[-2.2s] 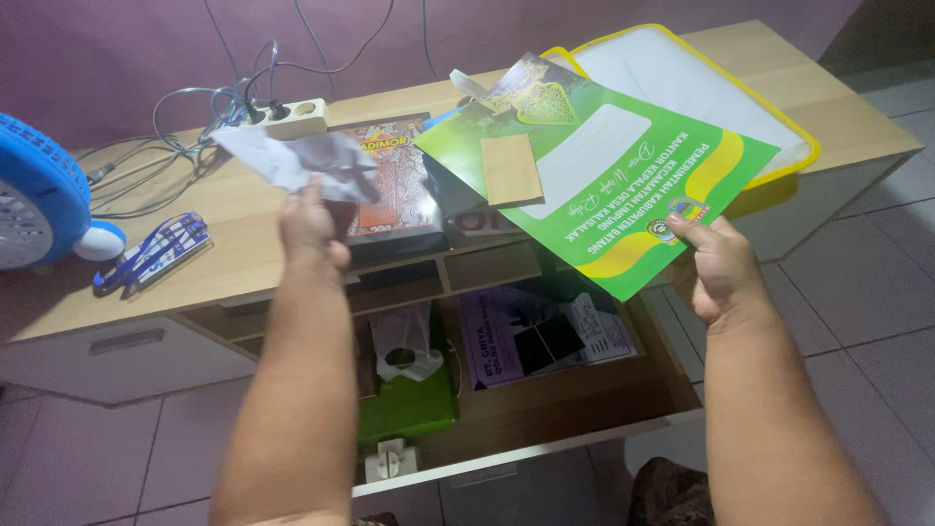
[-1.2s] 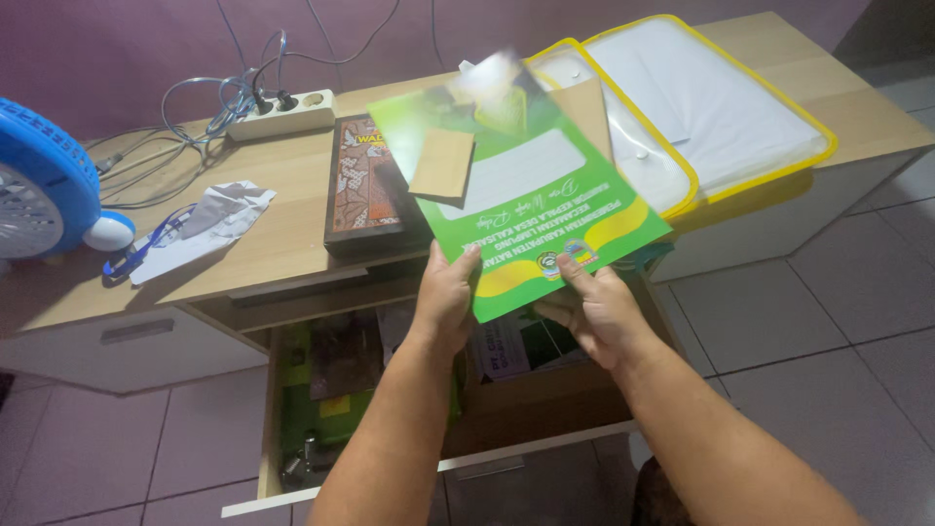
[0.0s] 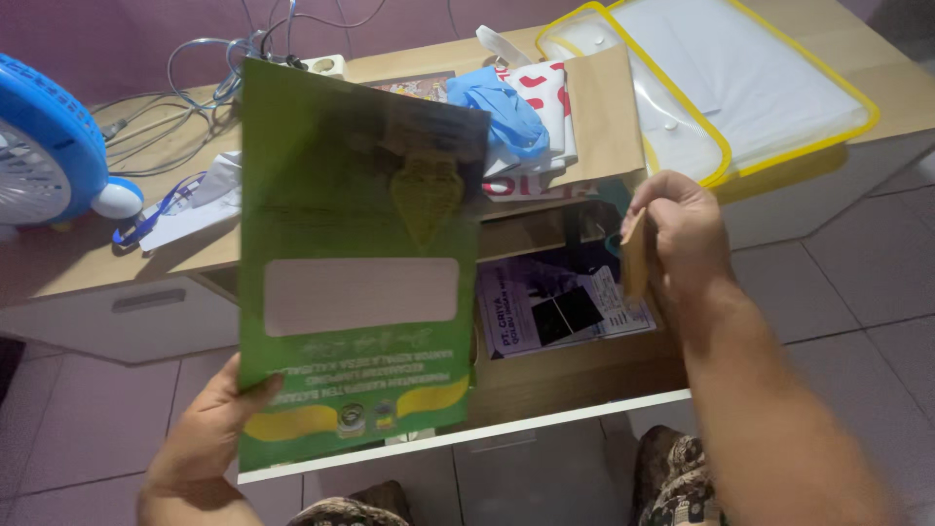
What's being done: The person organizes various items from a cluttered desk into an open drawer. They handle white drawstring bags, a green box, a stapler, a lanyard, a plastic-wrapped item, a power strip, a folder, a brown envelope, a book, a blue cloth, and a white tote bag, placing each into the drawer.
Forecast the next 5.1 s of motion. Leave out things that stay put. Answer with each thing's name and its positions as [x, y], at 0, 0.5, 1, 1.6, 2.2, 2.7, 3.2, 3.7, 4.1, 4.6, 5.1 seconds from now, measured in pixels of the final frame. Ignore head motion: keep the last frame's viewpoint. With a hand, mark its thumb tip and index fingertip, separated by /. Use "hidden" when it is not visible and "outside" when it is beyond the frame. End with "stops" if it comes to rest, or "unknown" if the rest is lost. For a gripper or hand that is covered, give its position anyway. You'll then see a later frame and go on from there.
green printed folder: [361, 270] [451, 337] [471, 412] [574, 308] [561, 304] [558, 304] stops
small brown envelope: [636, 256] [659, 336] [634, 392] [653, 351] [632, 346] [626, 355] [537, 332] [458, 295] [436, 288] [505, 286] [633, 379]
left hand: [274, 380]/[286, 341] [337, 395]/[354, 363] [358, 393]/[354, 369] [491, 351]/[506, 358] [502, 357]/[488, 357] [515, 361]/[496, 366] [548, 346]/[544, 345] [444, 305]/[452, 300] [459, 293]/[449, 279] [488, 309]/[451, 288] [437, 302]/[420, 283]
right hand: [646, 212]/[641, 210] [560, 289]/[558, 308] [575, 388]/[577, 401] [650, 329]/[626, 336] [642, 338]/[619, 336] [628, 332]/[619, 330] [560, 312]/[556, 310] [496, 304]/[481, 296] [494, 298]/[488, 287] [535, 294]/[524, 283] [642, 357]/[631, 354]

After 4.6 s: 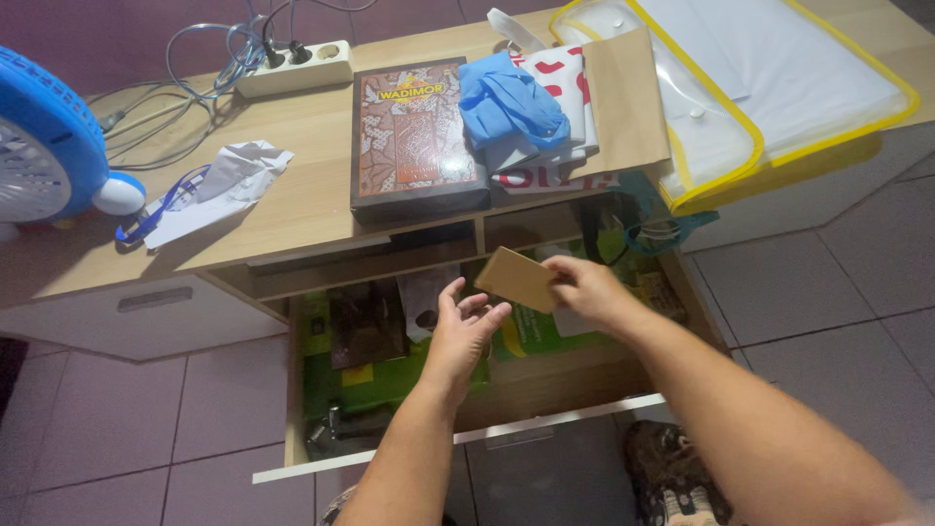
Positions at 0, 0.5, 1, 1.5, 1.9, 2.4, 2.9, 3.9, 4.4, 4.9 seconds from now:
small brown envelope: [519, 279] [647, 372] [659, 362] [652, 366] [638, 364] hidden hidden hidden hidden hidden
brown patterned Wadimor box: [418, 136] [418, 136] [418, 136] [418, 136] [418, 136] [418, 136] [418, 136] [357, 229] [413, 397] [394, 334]
left hand: [504, 304]/[463, 282] [449, 297]/[430, 277] [448, 293]/[436, 277] [392, 283]/[386, 272] [311, 295]/[309, 283] [303, 299]/[303, 287] [315, 304]/[319, 289] [161, 360]/[169, 342] [311, 375]/[313, 377] [327, 355]/[322, 363]
right hand: [550, 287]/[539, 276] [656, 349]/[644, 346] [649, 348]/[650, 342] [639, 352]/[646, 346] [631, 351]/[642, 334] [505, 270]/[508, 238] [478, 187]/[522, 203] [483, 260]/[468, 268] [485, 322]/[475, 327] [453, 319]/[466, 302]

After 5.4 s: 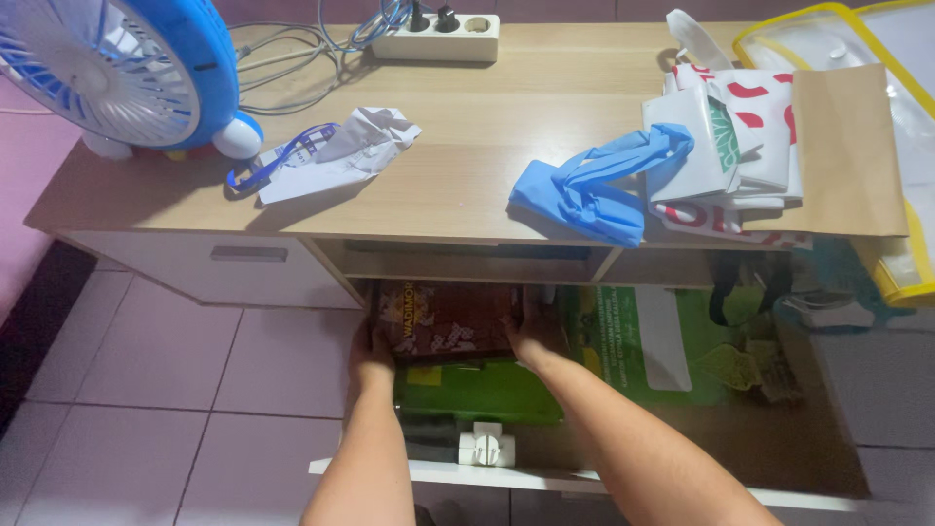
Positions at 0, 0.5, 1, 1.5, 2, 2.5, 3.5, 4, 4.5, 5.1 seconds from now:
brown patterned Wadimor box: [450, 319] [455, 334] [429, 356] [438, 345] [436, 345] [432, 353] [481, 455] stops
folded blue cloth bag: [592, 190] [592, 190] [592, 190] [592, 190] [592, 190] [592, 190] [532, 359] [537, 330] [586, 433] [602, 444]
left hand: [377, 326]/[373, 311] [372, 314]/[380, 308] [405, 326]/[378, 295] [409, 327]/[387, 283] [408, 324]/[384, 293] [417, 322]/[396, 323] [533, 363]/[518, 316] [494, 333]/[493, 303] [396, 315]/[409, 296] [391, 316]/[405, 296]
right hand: [502, 316]/[529, 273] [508, 369]/[504, 376] [476, 409]/[495, 367] [478, 392]/[500, 352] [476, 394]/[497, 355] [537, 309]/[542, 281] [576, 381]/[560, 351] [562, 350]/[560, 305] [603, 436]/[586, 396] [612, 440]/[600, 408]

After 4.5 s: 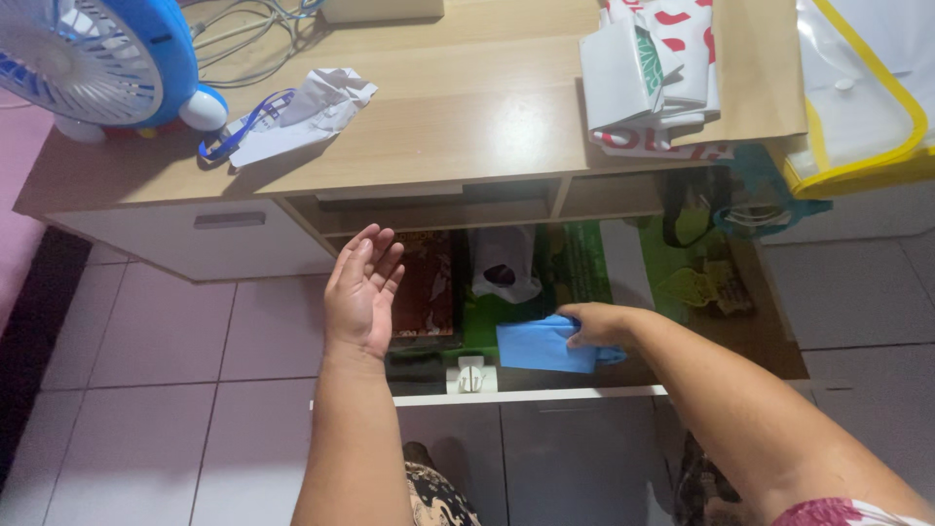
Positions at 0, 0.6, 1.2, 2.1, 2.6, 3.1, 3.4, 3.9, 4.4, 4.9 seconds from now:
folded blue cloth bag: [552, 345] [574, 362] [537, 372] [548, 368] stops
green and white paper bag: [619, 73] [619, 73] [619, 73] [618, 75] [572, 84] [550, 140] [498, 205] [513, 241] [526, 240] [520, 224]
white tote bag with red lettering: [684, 48] [684, 48] [684, 48] [684, 48] [600, 6] [591, 58] stops
left hand: [363, 244]/[374, 228] [359, 246]/[371, 229] [382, 243]/[393, 229] [413, 235]/[422, 222] [429, 232]/[438, 220] [442, 233]/[450, 222] [484, 229]/[476, 214] [490, 242]/[499, 235] [520, 244]/[453, 208] [448, 227]/[470, 219]
right hand: [570, 348]/[555, 318] [584, 358]/[573, 334] [542, 361]/[546, 329] [611, 98]/[682, 70] [618, 65]/[629, 45] [569, 136]/[589, 96] [531, 193]/[526, 179] [555, 244]/[540, 236] [551, 245]/[536, 233] [593, 222]/[580, 218]

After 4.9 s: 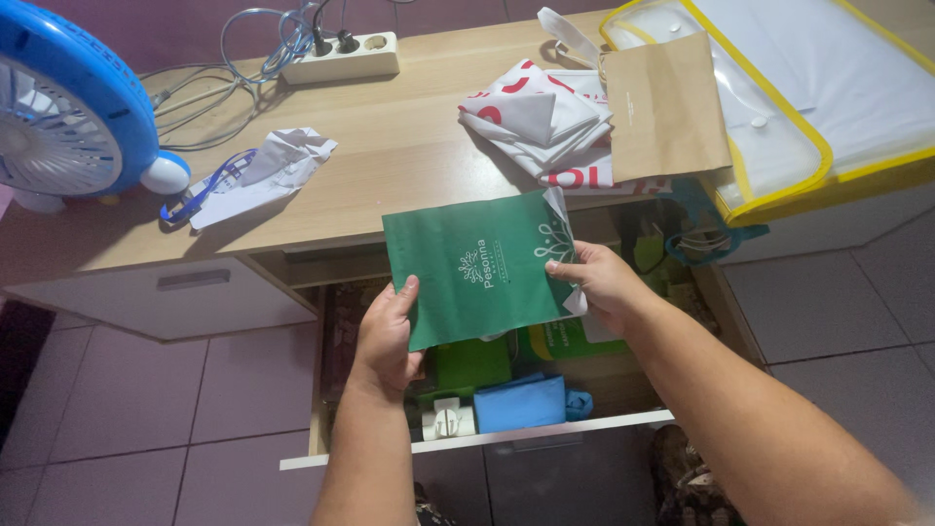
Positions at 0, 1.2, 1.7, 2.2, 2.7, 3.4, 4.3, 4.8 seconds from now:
green and white paper bag: [482, 267] [478, 282] [476, 289] [481, 276] [502, 278] [468, 288] [530, 398] [514, 405]
left hand: [411, 276]/[433, 266] [465, 296]/[399, 256] [492, 307]/[404, 268] [488, 326]/[476, 261] [459, 302]/[457, 257] [450, 287]/[489, 279] [431, 290]/[430, 279] [424, 294]/[423, 285]
right hand: [548, 263]/[537, 259] [516, 288]/[497, 259] [514, 302]/[487, 279] [491, 309]/[482, 259] [500, 301]/[500, 241] [484, 342]/[471, 278] [546, 385]/[538, 365] [528, 389]/[531, 387]

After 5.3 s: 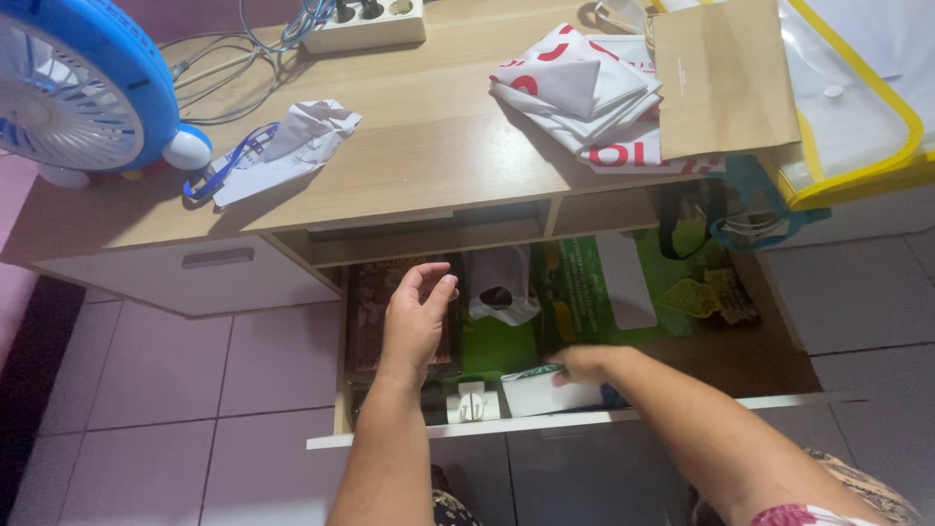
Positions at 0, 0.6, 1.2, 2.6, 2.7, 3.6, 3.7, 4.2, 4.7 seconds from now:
folded blue cloth bag: [612, 394] [617, 404] [662, 381] [659, 390] [659, 390] [659, 390] [659, 390] [659, 390] hidden
green and white paper bag: [551, 392] [581, 385] [582, 391] [592, 392] stops
white tote bag with red lettering: [574, 85] [574, 85] [574, 85] [574, 85] [572, 91] [556, 89] [551, 84] [502, 117] [445, 237]
left hand: [452, 278]/[451, 269] [456, 280]/[453, 271] [467, 282]/[460, 269] [474, 279]/[466, 267] [474, 278]/[466, 266] [444, 272]/[435, 261] [435, 273]/[426, 262] [431, 264]/[433, 243] [446, 264]/[422, 239]
right hand: [553, 384]/[547, 359] [582, 370]/[573, 349] [566, 352]/[566, 349] [632, 127]/[663, 93] [578, 128]/[634, 46] [552, 152]/[552, 107] [549, 135]/[546, 93] [561, 165]/[562, 105] [492, 270]/[503, 224]

